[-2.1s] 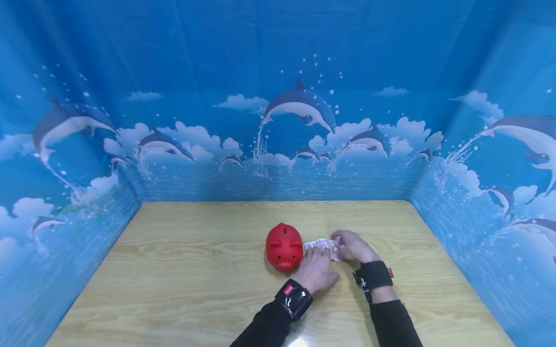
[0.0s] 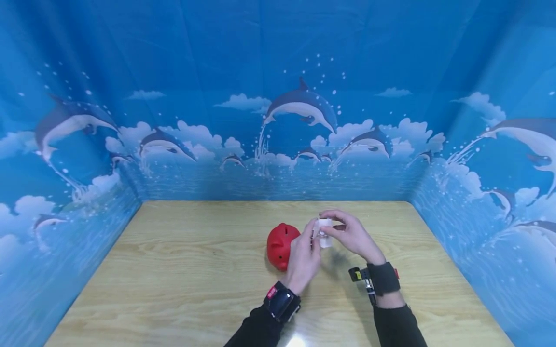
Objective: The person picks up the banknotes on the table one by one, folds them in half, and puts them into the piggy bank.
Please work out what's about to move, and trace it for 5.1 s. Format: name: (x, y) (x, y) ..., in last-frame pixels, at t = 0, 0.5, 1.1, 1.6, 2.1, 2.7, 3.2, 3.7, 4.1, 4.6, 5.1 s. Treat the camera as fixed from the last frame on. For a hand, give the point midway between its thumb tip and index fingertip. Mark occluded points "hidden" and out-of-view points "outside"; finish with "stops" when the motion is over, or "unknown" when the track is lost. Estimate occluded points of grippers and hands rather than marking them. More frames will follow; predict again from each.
pale pink banknote: (324, 232) (318, 232) (313, 228) (306, 225) (303, 226) (301, 225) (298, 226) (294, 230) (293, 227) (288, 219) (287, 215)
left hand: (317, 229) (310, 227) (306, 229) (306, 231) (303, 232) (302, 230) (297, 230) (296, 234) (292, 231) (285, 228) (283, 226)
right hand: (320, 222) (319, 227) (319, 224) (310, 223) (307, 219) (306, 221) (304, 223) (299, 222) (292, 222) (285, 212) (279, 217)

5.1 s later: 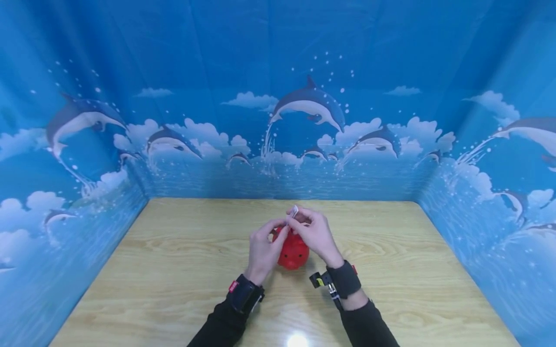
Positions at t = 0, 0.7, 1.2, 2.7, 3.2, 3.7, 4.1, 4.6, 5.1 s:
left hand: (289, 224) (289, 225) (289, 230) (294, 236) stops
right hand: (285, 216) (289, 217) (291, 220) (289, 233) (287, 229) (287, 227) (288, 231) stops

